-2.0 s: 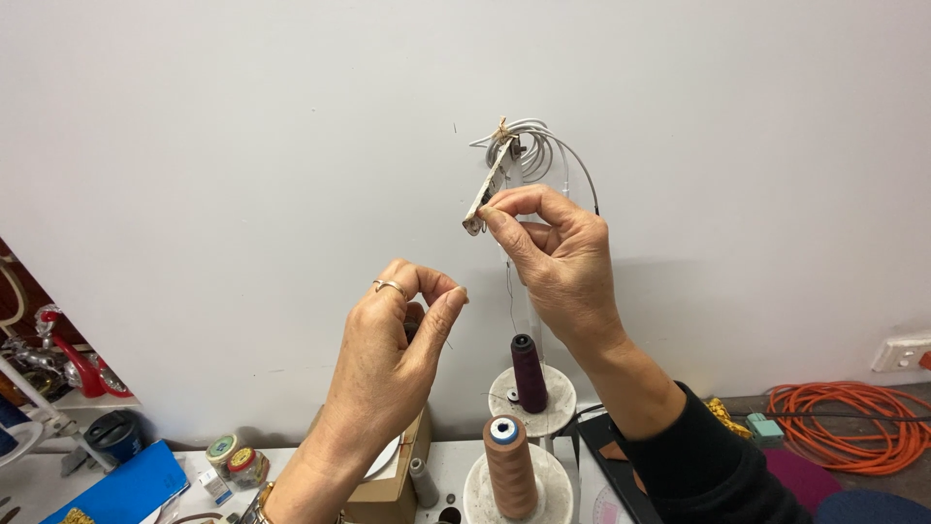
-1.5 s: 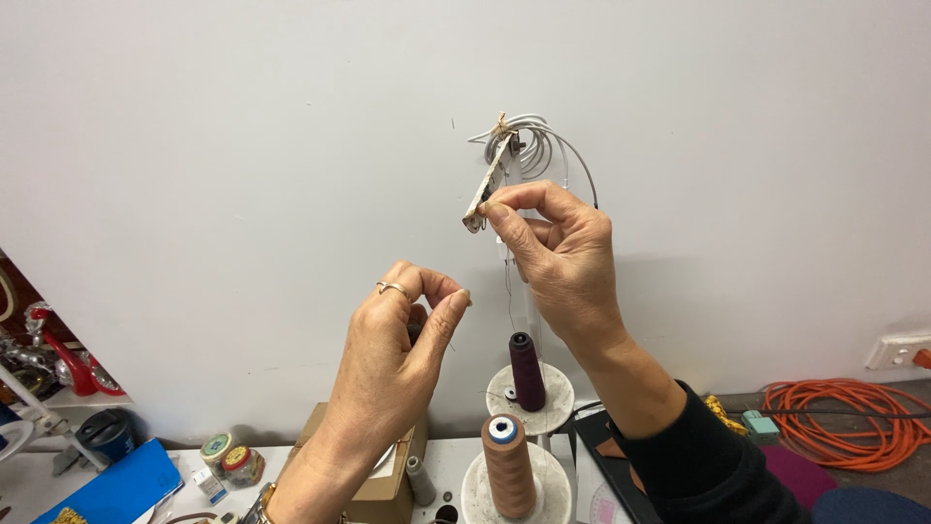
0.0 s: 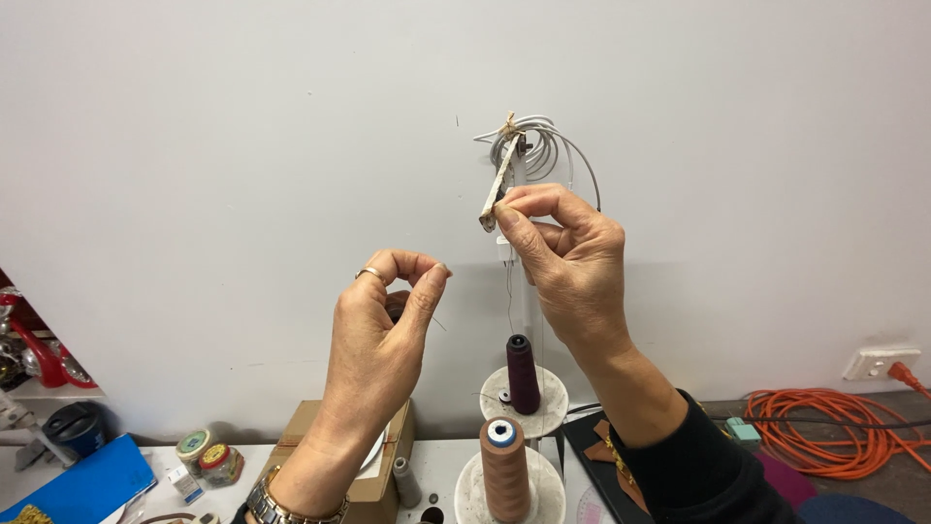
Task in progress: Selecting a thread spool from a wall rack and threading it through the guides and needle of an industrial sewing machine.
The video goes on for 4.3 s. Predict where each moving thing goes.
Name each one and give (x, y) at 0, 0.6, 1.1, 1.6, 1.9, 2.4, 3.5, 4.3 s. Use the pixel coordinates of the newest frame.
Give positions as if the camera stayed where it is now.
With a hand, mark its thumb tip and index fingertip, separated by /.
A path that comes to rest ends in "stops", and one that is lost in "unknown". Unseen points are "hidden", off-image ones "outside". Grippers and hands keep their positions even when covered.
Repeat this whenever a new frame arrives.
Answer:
thin sewing thread: (483, 236) (481, 237) (480, 235) (486, 226) (488, 225) (487, 219) outside outside
left hand: (441, 274)/(446, 281) (445, 276)/(451, 281) (451, 264)/(456, 269) (453, 248)/(459, 237) (463, 236)/(468, 215) (475, 225)/(479, 224) outside outside
right hand: (506, 210)/(500, 214) (502, 211)/(499, 216) (499, 215)/(493, 213) (497, 220)/(498, 207) (496, 220)/(496, 207) (498, 220)/(498, 208) outside outside

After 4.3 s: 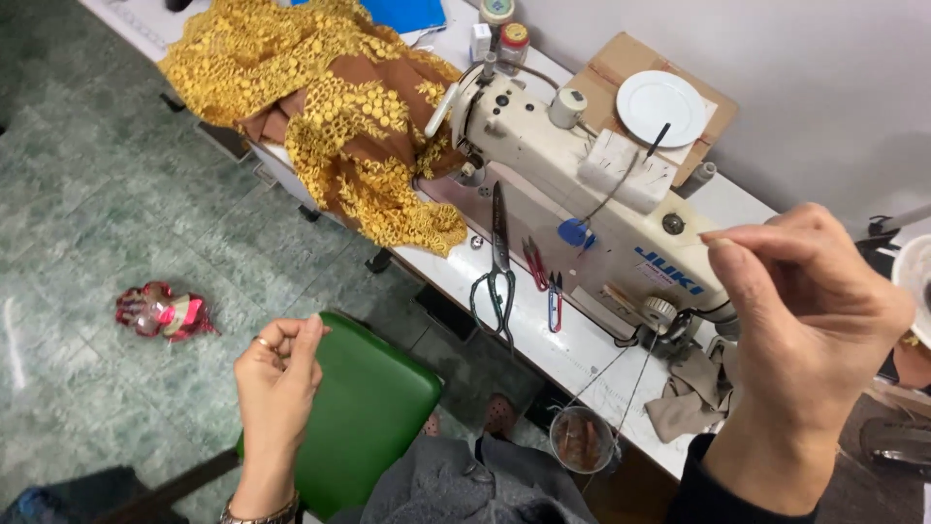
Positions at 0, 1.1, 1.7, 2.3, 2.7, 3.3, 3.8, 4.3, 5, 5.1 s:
thin sewing thread: (509, 279) (394, 294) (461, 242) (529, 123) (512, 125) (495, 144) (496, 140) (469, 171) (491, 132) (491, 131)
left hand: (314, 323)/(321, 344) (386, 289)/(388, 307) (459, 244)/(456, 249) (449, 237)/(446, 243) (427, 233)/(427, 243) (492, 163)/(505, 152) (504, 145)/(506, 149) (473, 170)/(482, 178) (491, 140)/(502, 142) (490, 139)/(500, 141)

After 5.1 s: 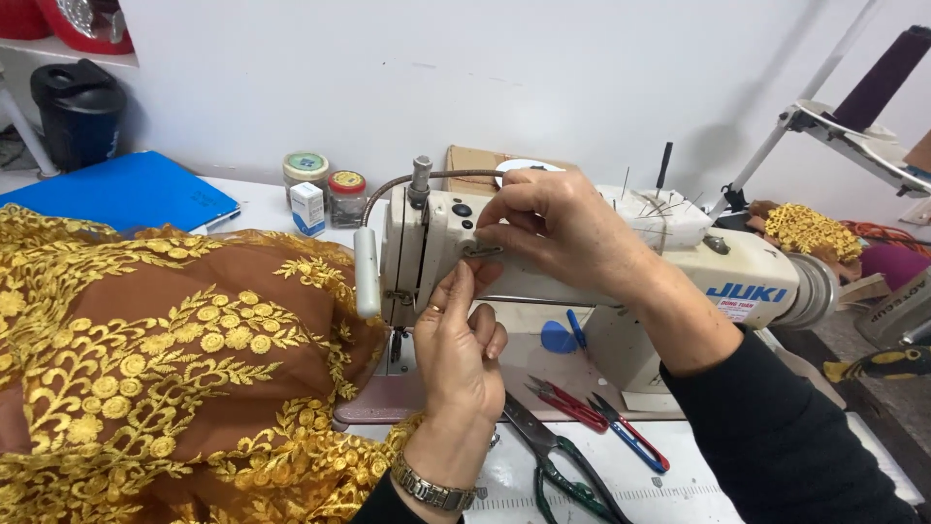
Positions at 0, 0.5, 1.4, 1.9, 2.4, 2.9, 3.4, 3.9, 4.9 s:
thin sewing thread: (471, 247) (467, 254) (505, 285) (465, 346) (436, 356) (428, 359) (420, 359) (556, 317) (417, 325)
left hand: (463, 264)/(477, 261) (462, 262)/(478, 261) (464, 331)/(488, 287) (472, 298)/(436, 281) (443, 259)/(421, 277) (425, 272)/(420, 282) (459, 279)/(432, 270) (525, 311)/(500, 339) (389, 351)/(386, 369)
right hand: (481, 237)/(482, 235) (479, 244)/(477, 242) (554, 344)/(547, 335) (476, 428)/(492, 431) (436, 403)/(407, 392) (422, 406)/(396, 399) (419, 404)/(367, 392) (615, 323)/(620, 349) (443, 317)/(454, 333)

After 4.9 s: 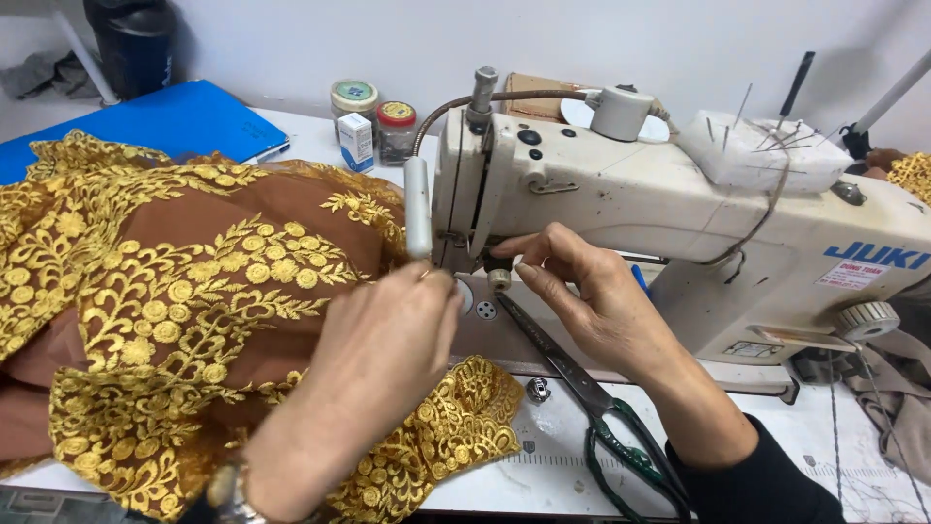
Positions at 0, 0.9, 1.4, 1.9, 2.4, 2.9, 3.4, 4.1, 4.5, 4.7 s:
thin sewing thread: (487, 272) (511, 248) (563, 175) (533, 218) (584, 258) (552, 256) (530, 219) (537, 206) (528, 178) (525, 182)
left hand: (454, 300)/(449, 318) (461, 276)/(460, 271) (484, 259)/(478, 258) (473, 251)/(467, 259) (544, 305)/(560, 239) (544, 263)/(538, 264) (517, 217)/(499, 238) (471, 186)/(480, 176) (462, 173)/(471, 173) (453, 172)/(466, 174)
right hand: (520, 265)/(531, 284) (641, 175)/(644, 172) (787, 40)/(796, 40) (676, 99)/(681, 109) (621, 260)/(627, 228) (569, 259)/(583, 238) (549, 238)/(553, 223) (552, 212)/(552, 210) (536, 178)/(530, 190) (531, 182)/(526, 187)

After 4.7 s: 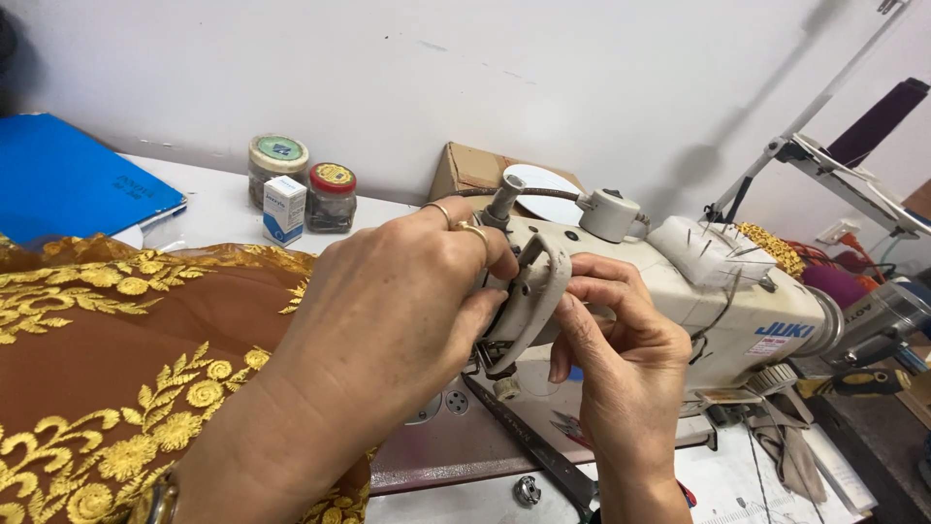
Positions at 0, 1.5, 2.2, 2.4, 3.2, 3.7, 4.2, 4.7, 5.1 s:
thin sewing thread: (556, 294) (550, 296) (611, 423) (655, 465) (482, 469) (497, 436) (447, 398) (436, 434) (491, 465)
left hand: (488, 289)/(497, 287) (531, 286)/(516, 297) (623, 396)/(583, 403) outside/(679, 513) (459, 407)/(470, 410) (475, 367)/(464, 381) (419, 389)/(404, 382) (427, 403)/(425, 395) (473, 472)/(485, 459)
right hand: (563, 295)/(557, 299) (547, 300)/(543, 292) (599, 384)/(600, 321) (600, 410)/(589, 404) outside outside/(530, 522) (493, 421)/(487, 428) (453, 462)/(439, 465) (506, 478)/(493, 475)

